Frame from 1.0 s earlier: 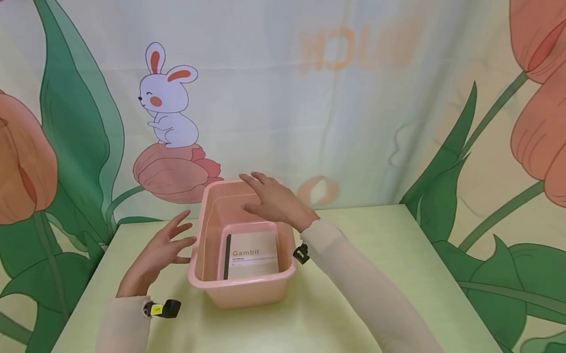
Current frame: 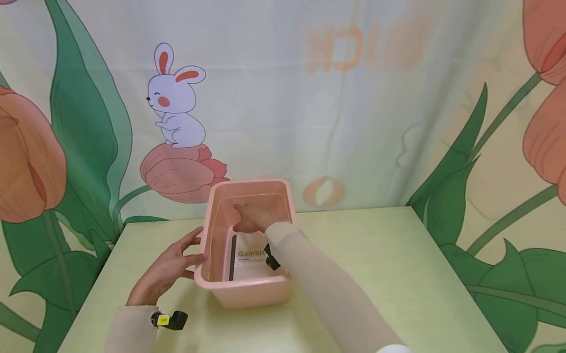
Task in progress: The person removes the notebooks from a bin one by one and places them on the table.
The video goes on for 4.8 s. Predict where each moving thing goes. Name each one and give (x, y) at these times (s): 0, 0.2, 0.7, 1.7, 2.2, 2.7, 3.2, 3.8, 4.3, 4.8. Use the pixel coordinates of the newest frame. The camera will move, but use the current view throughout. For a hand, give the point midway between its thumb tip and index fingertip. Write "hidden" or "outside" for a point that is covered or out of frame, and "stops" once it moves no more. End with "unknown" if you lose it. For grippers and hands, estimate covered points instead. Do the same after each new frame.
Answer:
white Gambit notebook: (255, 259) (255, 259) (253, 261) (252, 255) (252, 254) (252, 245) (248, 232) (252, 203) (310, 198) (345, 232)

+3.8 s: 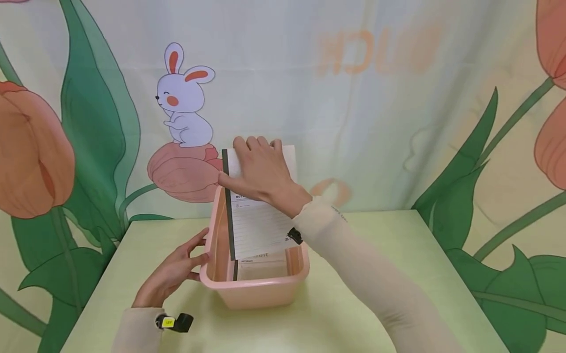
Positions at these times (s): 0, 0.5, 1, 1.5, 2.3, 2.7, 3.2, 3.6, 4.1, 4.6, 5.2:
white Gambit notebook: (261, 204) (320, 201) (351, 235) (344, 249) (333, 246) stops
right hand: (233, 169) (290, 165) (320, 200) (313, 215) (302, 213) (298, 209) (303, 203) (306, 202) (293, 186) (260, 178) (239, 192)

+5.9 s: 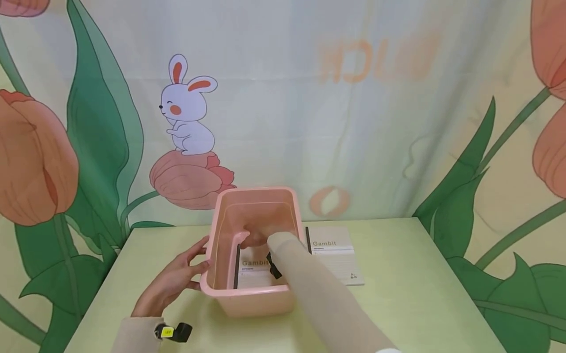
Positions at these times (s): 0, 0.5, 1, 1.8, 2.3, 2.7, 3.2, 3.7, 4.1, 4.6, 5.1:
white Gambit notebook: (260, 269) (260, 268) (260, 269) (259, 265) (259, 261) (261, 252) (260, 230) (276, 201) (331, 200) (388, 232) (392, 249)
right hand: (239, 233) (240, 240) (242, 239) (238, 240) (236, 230) (233, 218) (230, 191) (248, 165) (296, 167) (347, 198) (353, 215)

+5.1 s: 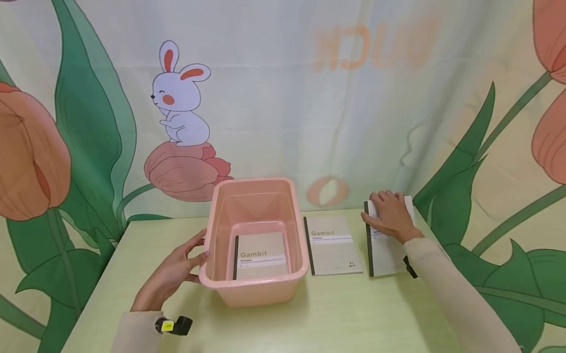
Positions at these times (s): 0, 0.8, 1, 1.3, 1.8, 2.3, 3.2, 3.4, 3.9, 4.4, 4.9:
white Gambit notebook: (390, 238) (376, 239) stops
right hand: (351, 205) (339, 202) (337, 201) (334, 197) (333, 184) (305, 173) (240, 188) (237, 204) (236, 219) (236, 231) (237, 234)

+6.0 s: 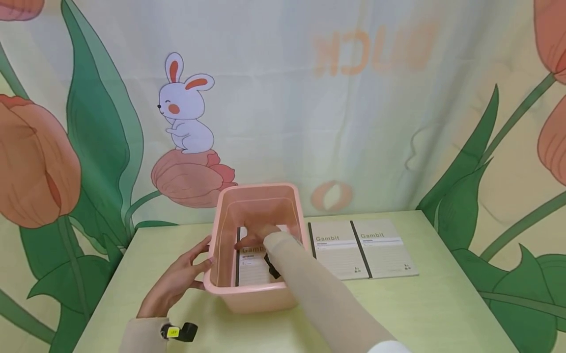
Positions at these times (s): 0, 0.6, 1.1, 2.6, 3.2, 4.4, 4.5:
white Gambit notebook: (262, 259) (262, 244) (258, 218) (363, 287) (356, 311) (353, 316) (353, 316)
right hand: (236, 230) (230, 205) (229, 183) (324, 241) (317, 263) (310, 267) (309, 264)

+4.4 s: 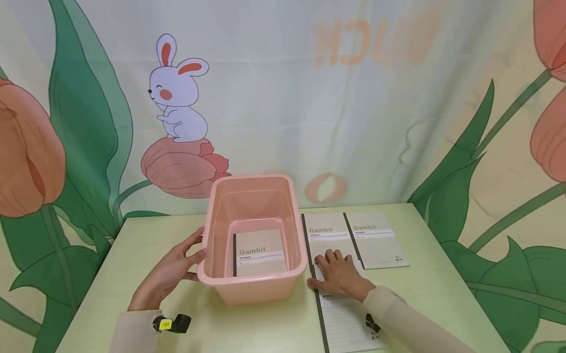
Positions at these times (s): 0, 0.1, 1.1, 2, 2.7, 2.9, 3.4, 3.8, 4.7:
right hand: (302, 259) (302, 257) (301, 196) (252, 188) (236, 206) (236, 212) (229, 229) (234, 232) (224, 223)

